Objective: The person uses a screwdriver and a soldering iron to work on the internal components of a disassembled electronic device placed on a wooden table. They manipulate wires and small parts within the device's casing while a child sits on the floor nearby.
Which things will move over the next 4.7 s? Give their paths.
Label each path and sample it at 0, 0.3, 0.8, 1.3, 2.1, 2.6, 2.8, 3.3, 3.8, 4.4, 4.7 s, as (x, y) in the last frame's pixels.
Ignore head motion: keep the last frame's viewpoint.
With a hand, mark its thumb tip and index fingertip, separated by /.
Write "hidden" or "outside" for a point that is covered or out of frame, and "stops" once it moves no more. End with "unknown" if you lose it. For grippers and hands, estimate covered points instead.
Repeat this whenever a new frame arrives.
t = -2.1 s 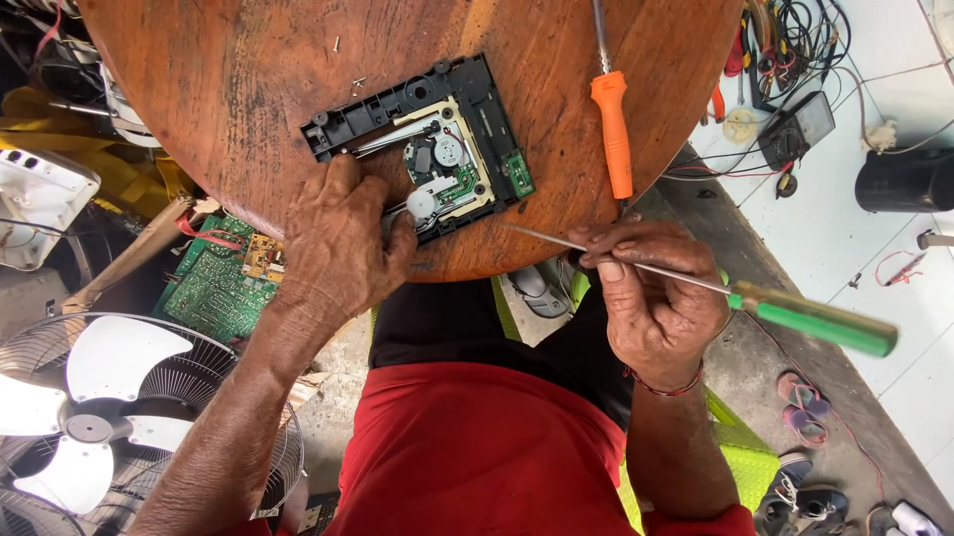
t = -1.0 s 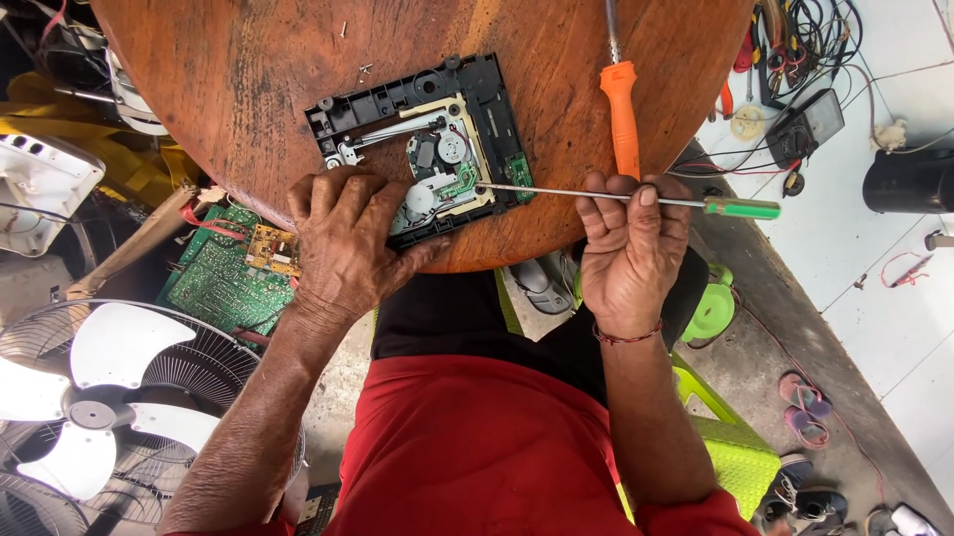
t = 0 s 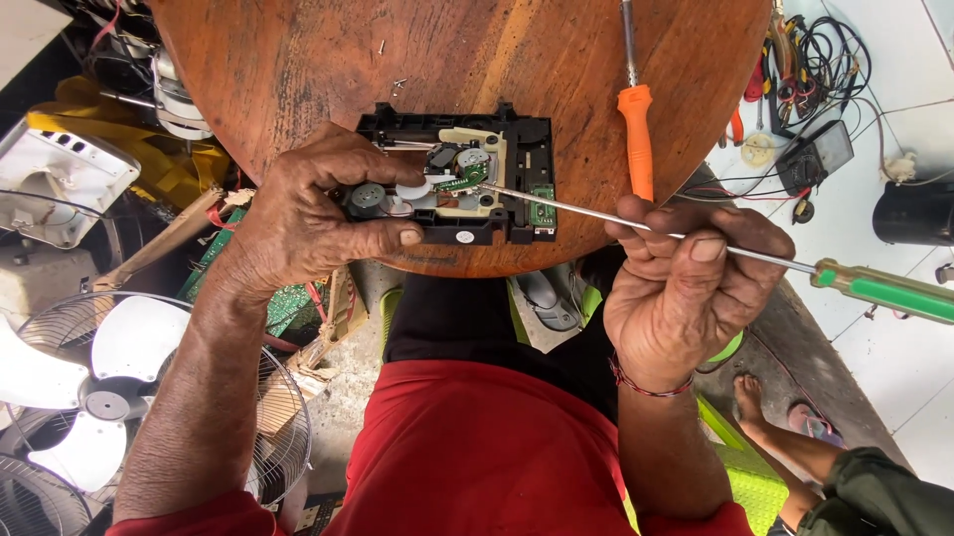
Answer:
black disc drive mechanism: (452, 176) (466, 187) (417, 153) (411, 158) (417, 161) (419, 162) (415, 165) (412, 165) (409, 170) stops
long green-handled screwdriver: (745, 253) (747, 279) (712, 374) (657, 344) (601, 326) (609, 336) (604, 335) (551, 354) (577, 370) (535, 380) (548, 382)
left hand: (416, 237)/(418, 180) (406, 247)/(417, 191) (455, 234)/(401, 165) (461, 223)/(399, 148) (457, 237)/(405, 161) (455, 235)/(402, 175) (449, 239)/(396, 194) (444, 239)/(390, 195) (449, 248)/(398, 194) (452, 241)/(394, 205) (456, 242)/(394, 207)
right hand: (709, 245)/(722, 224) (714, 270)/(746, 251) (641, 328)/(599, 310) (618, 327)/(617, 294) (588, 334)/(578, 313) (581, 315)/(552, 289) (585, 342)/(585, 310) (537, 351)/(523, 317) (566, 363)/(553, 330) (503, 375)/(507, 376) (522, 374)/(527, 368)

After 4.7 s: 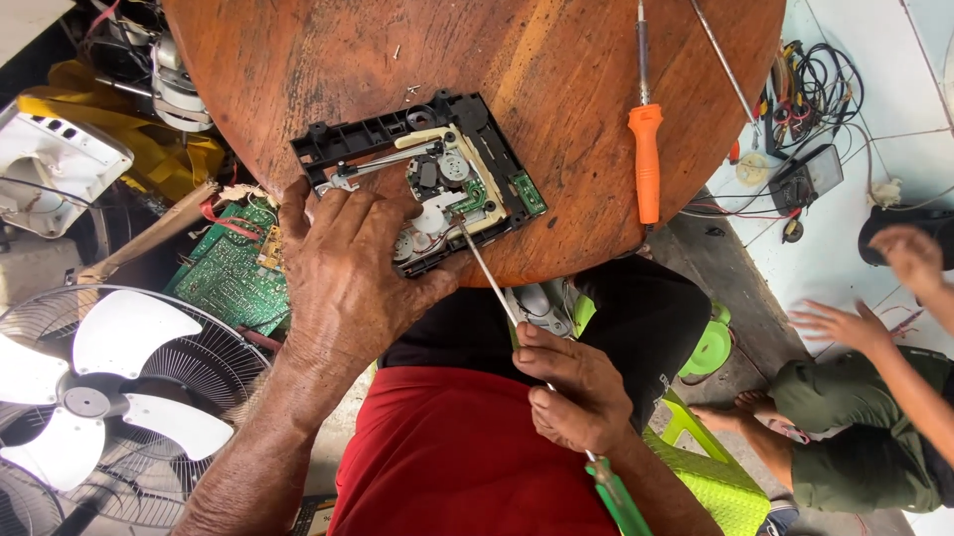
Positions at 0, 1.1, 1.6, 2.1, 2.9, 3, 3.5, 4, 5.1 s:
black disc drive mechanism: (420, 182) (404, 173) (397, 174) (392, 175) (408, 179) (410, 179) (407, 176) (406, 171) (412, 168)
long green-handled screwdriver: (556, 396) (635, 189) (497, 210) (495, 201) (496, 199) (497, 198) (495, 195) (480, 193) (535, 130)
small green circuit board: (470, 199) (470, 199) hidden hidden hidden hidden hidden hidden (434, 177)
left hand: (469, 252)/(409, 214) (444, 255)/(426, 214) (435, 254)/(422, 209) (424, 256)/(410, 207) (411, 262)/(377, 201) (403, 266)/(364, 215) (438, 244)/(407, 229) (420, 225)/(416, 214) (408, 196)/(402, 184)
right hand: (529, 387)/(537, 382) (591, 225)/(581, 203) (448, 228)/(457, 205) (448, 224)/(445, 190) (450, 223)/(445, 197) (452, 222)/(447, 200) (452, 215)/(450, 196) (434, 204)/(448, 187) (573, 143)/(573, 106)

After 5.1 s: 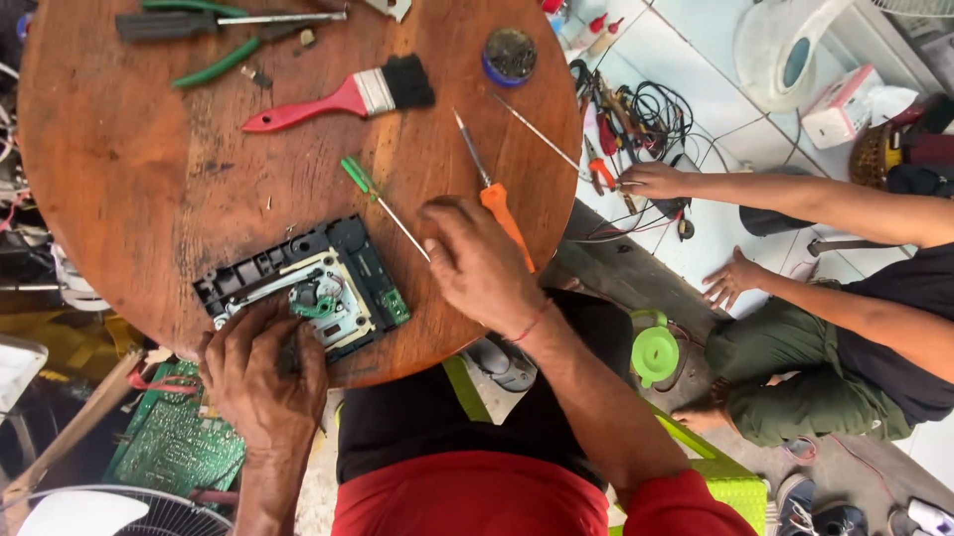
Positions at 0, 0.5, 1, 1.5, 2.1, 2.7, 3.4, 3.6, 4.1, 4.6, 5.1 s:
black disc drive mechanism: (304, 296) (304, 295) (313, 297) (323, 291) stops
orange-handled soldering iron: (493, 198) (493, 198) (493, 198) (522, 206) (443, 373) (417, 375) (412, 374) stops
small green circuit board: (315, 304) (316, 308) (324, 302) (325, 303) (329, 306) (335, 308) stops
left hand: (305, 322)/(297, 313) (302, 321)/(299, 315) (313, 325)/(304, 314) (309, 313)/(302, 320) (306, 330)/(304, 332) (304, 332)/(309, 342) stops
right hand: (429, 239)/(421, 210) (684, 208)/(674, 203) (551, 241)/(485, 230) (518, 267)/(518, 226) (475, 423)/(482, 383) (456, 412)/(457, 380) (450, 412)/(449, 381) stops

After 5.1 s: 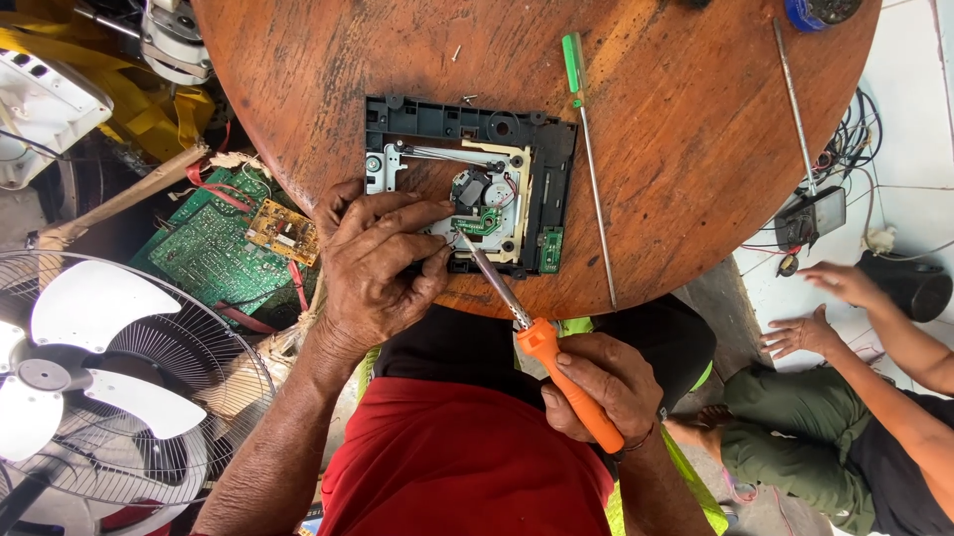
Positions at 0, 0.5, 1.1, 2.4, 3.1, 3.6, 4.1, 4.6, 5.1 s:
orange-handled soldering iron: (537, 339) (536, 341) (654, 340) (620, 340) (573, 328) (550, 313) stops
small green circuit board: (479, 222) (486, 225) (486, 225) hidden (471, 188) (465, 187) stops
left hand: (445, 246)/(441, 250) (438, 243)/(437, 251) (431, 264)/(413, 236) (485, 179)/(471, 187) (444, 187)/(466, 178) (437, 180)/(460, 160) stops
right hand: (547, 390)/(563, 360) (549, 390)/(563, 362) (628, 387)/(656, 380) (599, 410)/(621, 378) (572, 402)/(587, 359) (551, 371)/(556, 340) stops

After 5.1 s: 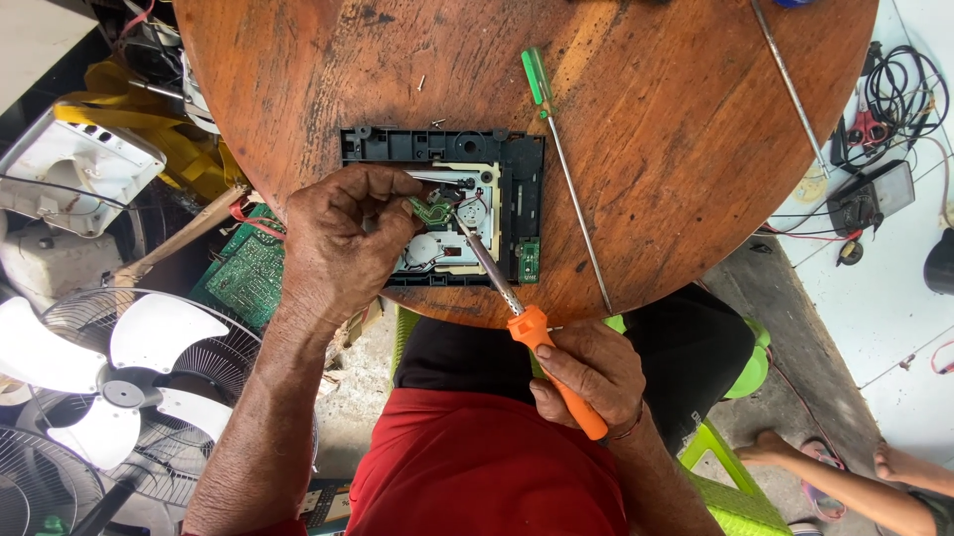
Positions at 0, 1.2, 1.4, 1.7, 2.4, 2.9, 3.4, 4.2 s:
left hand: (402, 204)/(417, 185) (400, 205)/(416, 187) (404, 206)/(419, 187) (398, 206)/(418, 189) (400, 199)/(417, 181) (398, 198)/(417, 181) (399, 196)/(418, 180) (378, 195)/(390, 185)
right hand: (536, 387)/(534, 355) (534, 382)/(533, 352) (536, 383)/(533, 352) (533, 382)/(531, 351) (529, 382)/(529, 349) (529, 381)/(530, 350) (531, 381)/(528, 351) (544, 392)/(553, 359)

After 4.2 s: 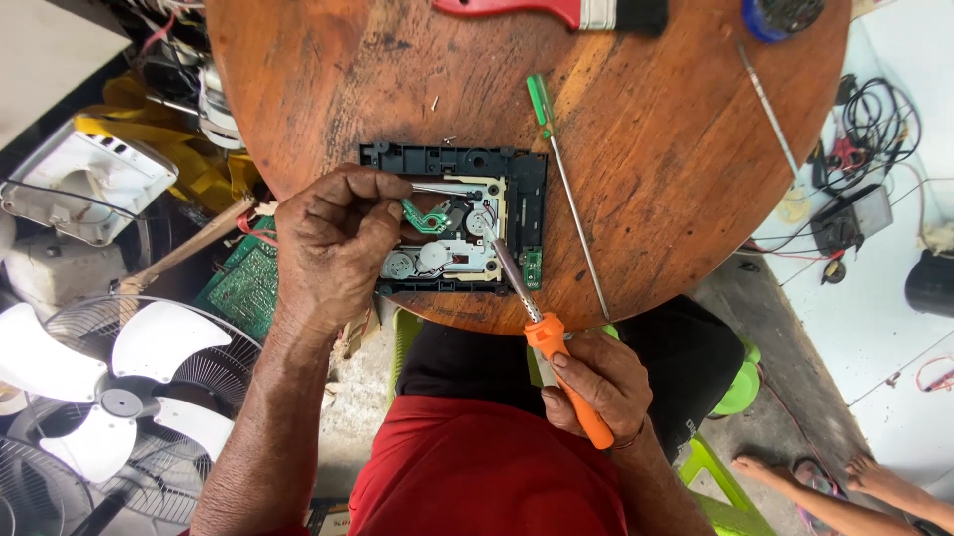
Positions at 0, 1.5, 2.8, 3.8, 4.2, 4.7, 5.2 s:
orange-handled soldering iron: (546, 335) (648, 464) (735, 430) outside outside outside outside
small green circuit board: (426, 219) (444, 284) (422, 105) (361, 65) stops
left hand: (395, 202)/(406, 193) (413, 323)/(400, 287) (399, 106)/(398, 101) (343, 65)/(336, 52) (344, 73)/(339, 59) (338, 72)/(334, 62) (332, 71)/(334, 59)
right hand: (547, 393)/(556, 360) (632, 493)/(653, 463) (677, 452)/(714, 441) outside outside outside outside

